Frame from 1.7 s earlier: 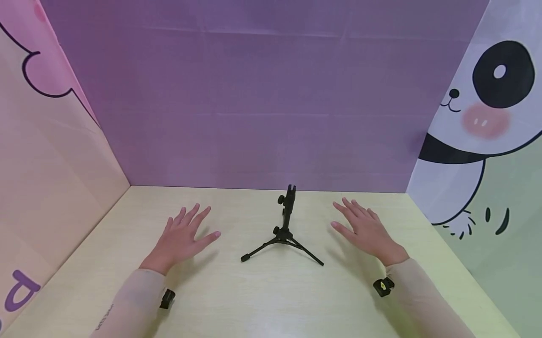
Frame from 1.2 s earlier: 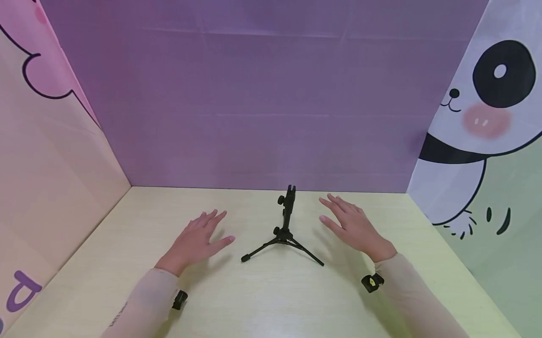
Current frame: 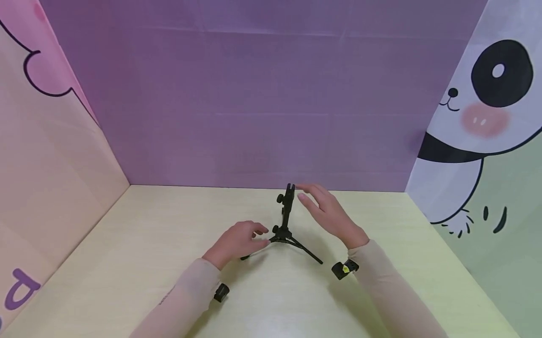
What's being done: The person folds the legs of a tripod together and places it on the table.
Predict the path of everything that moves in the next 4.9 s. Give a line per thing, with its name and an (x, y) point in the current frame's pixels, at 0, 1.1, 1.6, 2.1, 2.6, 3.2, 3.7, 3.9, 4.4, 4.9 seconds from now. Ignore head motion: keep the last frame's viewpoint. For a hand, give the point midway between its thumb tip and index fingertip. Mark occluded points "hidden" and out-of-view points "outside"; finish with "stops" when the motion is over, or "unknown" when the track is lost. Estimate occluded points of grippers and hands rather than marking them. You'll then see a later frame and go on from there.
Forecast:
left hand: (261, 235) (267, 240) (267, 239) (268, 237) (268, 234) (269, 231) (269, 228) (269, 228) stops

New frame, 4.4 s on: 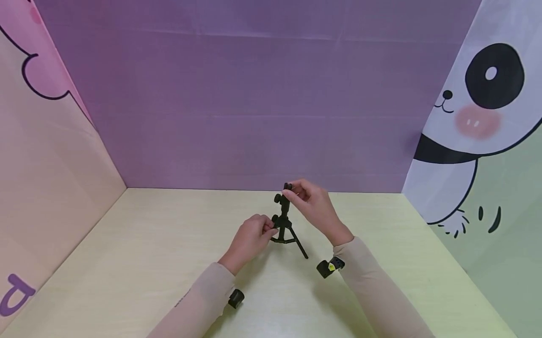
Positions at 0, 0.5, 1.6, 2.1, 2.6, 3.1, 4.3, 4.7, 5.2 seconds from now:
left hand: (267, 228) (268, 226) (268, 223) (268, 223) (268, 223) (268, 223) (274, 193) (279, 193) (279, 193)
right hand: (277, 191) (278, 191) (275, 190) (276, 190) (276, 190) (277, 191) (288, 219) (290, 229) (289, 232)

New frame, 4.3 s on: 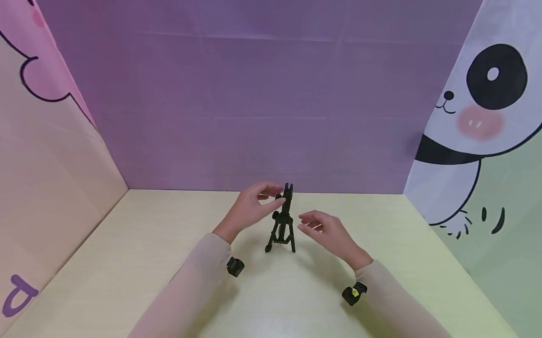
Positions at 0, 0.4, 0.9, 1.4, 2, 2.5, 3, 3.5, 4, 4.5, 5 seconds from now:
right hand: (290, 221) (292, 231) (291, 234) (288, 231) (282, 232) (281, 234) (279, 232) (280, 233) (282, 232) (289, 230) (295, 229)

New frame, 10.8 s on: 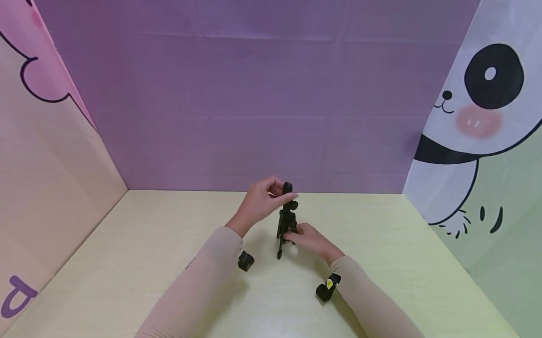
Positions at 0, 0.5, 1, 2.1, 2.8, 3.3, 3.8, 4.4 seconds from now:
black mini tripod: (287, 216) (288, 212) (286, 212) (285, 215) (285, 222) (285, 224) (284, 231) (283, 238)
left hand: (284, 194) (284, 191) (271, 188) (254, 201) (249, 215) (248, 223) (247, 229) (248, 238)
right hand: (277, 234) (278, 230) (281, 228) (297, 226) (302, 223) (306, 225) (304, 232) (301, 235)

